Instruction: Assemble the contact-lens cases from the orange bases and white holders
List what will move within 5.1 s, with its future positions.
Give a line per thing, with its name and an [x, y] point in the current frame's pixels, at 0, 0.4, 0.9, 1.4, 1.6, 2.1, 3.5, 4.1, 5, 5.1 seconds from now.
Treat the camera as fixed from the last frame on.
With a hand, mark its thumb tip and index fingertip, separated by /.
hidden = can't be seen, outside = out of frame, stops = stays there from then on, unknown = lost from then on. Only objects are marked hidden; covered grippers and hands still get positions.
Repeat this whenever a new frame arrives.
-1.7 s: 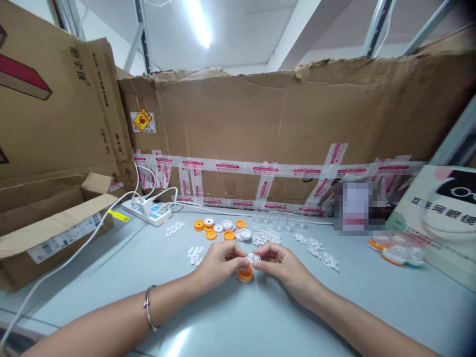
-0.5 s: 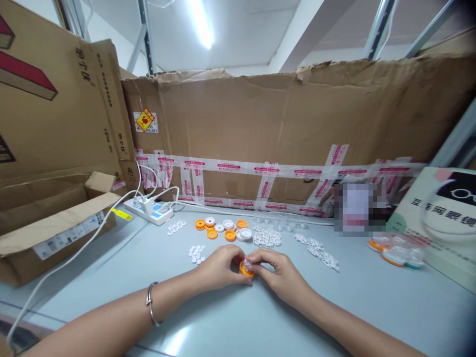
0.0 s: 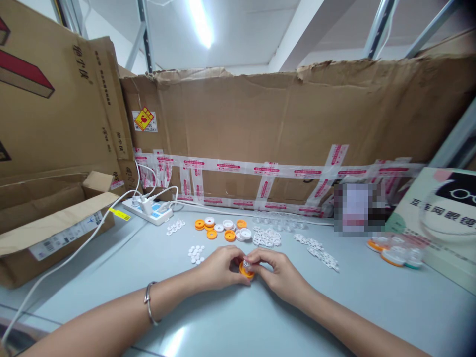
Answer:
orange base with white cap: [246, 272] [247, 271] [246, 271] [246, 262] [251, 262] [251, 263] [250, 259] [252, 261] [253, 268] [255, 271]
white lens holder basket: [246, 264] [247, 263] [246, 263] [244, 253] [251, 253] [252, 255] [252, 252] [255, 250] [257, 257] [259, 260]
clear plastic cup: hidden hidden [291, 227] [279, 218] [261, 233] [255, 248] [253, 251] [255, 249] [257, 257] [259, 259]
left hand: [253, 285]/[249, 271] [250, 282]/[249, 268] [249, 284]/[248, 268] [254, 274]/[247, 257] [258, 273]/[254, 261] [258, 273]/[259, 263] [257, 269]/[255, 256] [257, 262]/[259, 259] [259, 271]/[263, 270] [258, 272]/[263, 272]
right hand: [249, 265]/[247, 270] [272, 234]/[268, 230] [290, 228]/[286, 226] [285, 219]/[284, 216] [270, 234]/[268, 231] [262, 244]/[262, 242] [256, 252]/[256, 252] [262, 239]/[258, 249] [260, 254]/[250, 249] [262, 256]/[251, 251]

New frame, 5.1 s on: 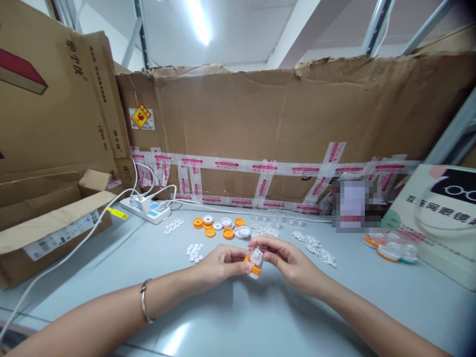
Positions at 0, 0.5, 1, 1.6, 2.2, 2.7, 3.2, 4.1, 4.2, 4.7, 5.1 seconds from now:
orange base with white cap: [253, 268] [251, 264] [250, 253] [255, 271] [252, 257] [251, 266] [253, 271] [251, 279] [251, 279] [248, 274] [248, 254]
white lens holder basket: [257, 257] [255, 249] [253, 243] [257, 256] [255, 246] [257, 259] [257, 263] [257, 272] [258, 272] [256, 268] [251, 244]
clear plastic cup: [257, 256] [257, 259] [253, 242] [257, 255] [255, 245] [258, 258] [258, 263] [258, 271] [259, 270] [257, 268] [251, 243]
left hand: [256, 268]/[261, 269] [261, 271]/[259, 264] [256, 258]/[250, 251] [249, 273]/[252, 266] [258, 269]/[254, 254] [262, 274]/[255, 265] [258, 282]/[254, 269] [257, 293]/[255, 276] [256, 292]/[254, 276] [258, 286]/[253, 277] [254, 260]/[245, 254]
right hand: [260, 253]/[249, 248] [251, 250]/[256, 253] [255, 269]/[249, 229] [262, 275]/[250, 243] [259, 264]/[251, 236] [257, 246]/[257, 249] [264, 258]/[253, 254] [265, 272]/[247, 271] [265, 272]/[246, 271] [254, 268]/[255, 273] [252, 275]/[251, 231]

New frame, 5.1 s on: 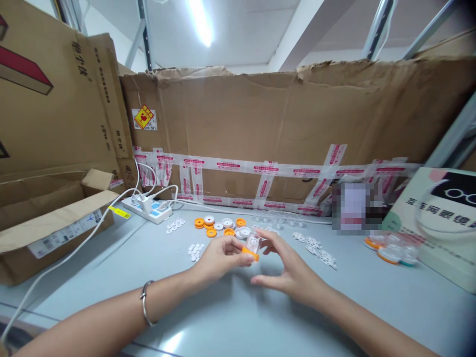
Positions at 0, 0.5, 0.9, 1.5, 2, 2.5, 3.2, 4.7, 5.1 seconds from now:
orange base with white cap: [250, 254] [257, 262] [251, 255] [246, 253] [246, 253] [244, 254] [250, 249] hidden [373, 247]
white lens holder basket: [253, 244] [260, 249] [252, 246] [252, 244] [252, 246] [251, 249] [257, 242] hidden [375, 240]
clear plastic cup: [253, 243] [260, 248] [252, 245] [252, 244] [252, 245] [251, 249] [257, 241] hidden [376, 239]
left hand: [256, 259]/[247, 253] [262, 275]/[255, 260] [255, 261]/[248, 250] [252, 263]/[238, 244] [253, 261]/[242, 246] [254, 262]/[239, 254] [255, 269]/[245, 246] [247, 265]/[252, 263] [199, 217]/[200, 215]
right hand: [254, 274]/[253, 231] [266, 268]/[253, 239] [253, 269]/[246, 238] [252, 255]/[251, 238] [253, 257]/[251, 240] [249, 258]/[251, 243] [254, 250]/[258, 235] [349, 229]/[355, 230] [303, 230]/[296, 229]

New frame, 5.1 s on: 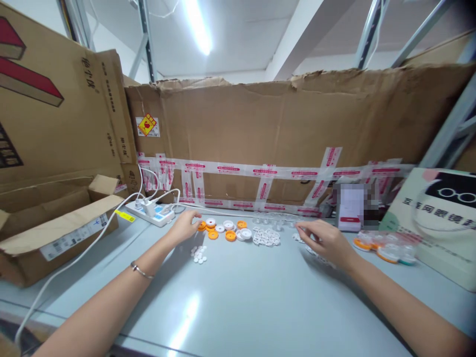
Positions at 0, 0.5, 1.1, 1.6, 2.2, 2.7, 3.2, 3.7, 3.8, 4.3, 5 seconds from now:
round orange base: [201, 225] [202, 224] [239, 261] [239, 261] [239, 261] [239, 260] [243, 275] [243, 264] stops
white gear with stem: hidden hidden hidden [175, 231] [240, 274] [242, 277] [243, 275] [243, 264] stops
left hand: [202, 220]/[203, 218] [203, 226]/[202, 221] [234, 249]/[235, 244] [172, 234]/[173, 232] [239, 277]/[241, 278] [240, 269]/[243, 257] [244, 288]/[249, 270] [211, 233]/[212, 236] [188, 240]/[189, 244] [177, 246]/[182, 246] [185, 239]/[188, 242]
right hand: [301, 230]/[295, 229] [295, 237]/[288, 237] [294, 237]/[287, 238] [292, 239]/[285, 240] [264, 263]/[257, 262] [262, 266]/[255, 264] [264, 265]/[257, 264] stops

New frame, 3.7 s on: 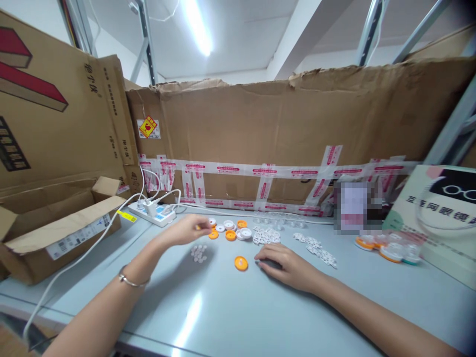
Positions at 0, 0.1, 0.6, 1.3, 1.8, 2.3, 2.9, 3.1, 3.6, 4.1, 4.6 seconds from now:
left hand: [209, 232]/[210, 236] [187, 240]/[188, 244] [176, 246]/[181, 246] [184, 239]/[187, 242] [235, 257]/[235, 259] [238, 253]/[238, 257] [238, 253]/[239, 258] [237, 253]/[240, 258] [237, 258]/[243, 259] stops
right hand: [262, 265]/[255, 264] [262, 264]/[256, 264] [263, 264]/[256, 264] [262, 263]/[256, 263] [244, 269]/[242, 258] [240, 262]/[238, 254] [240, 260]/[240, 253] stops

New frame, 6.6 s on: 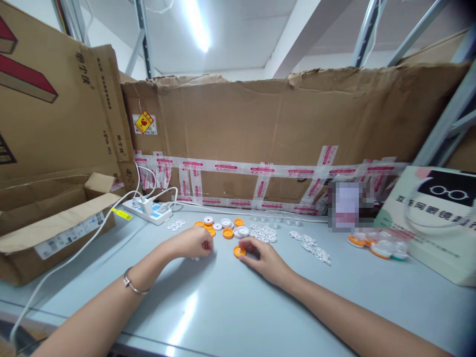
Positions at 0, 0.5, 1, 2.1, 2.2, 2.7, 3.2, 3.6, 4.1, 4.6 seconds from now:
small white gear: hidden hidden hidden [199, 257] [199, 257] [231, 249] [235, 249] [236, 251] stops
left hand: [206, 251]/[212, 256] [239, 250]/[240, 252] [233, 250]/[238, 252] [194, 261]/[198, 259] [194, 260]/[198, 260] [231, 252]/[230, 250] [236, 250]/[235, 250] [231, 256]/[239, 258] [229, 256]/[239, 258] [233, 257]/[239, 259]
right hand: [241, 256]/[238, 247] [241, 258]/[236, 247] [241, 258]/[238, 245] [239, 259]/[238, 247] [239, 259]/[238, 246] [243, 255]/[237, 249] [246, 253]/[239, 254] [246, 253]/[239, 257] stops

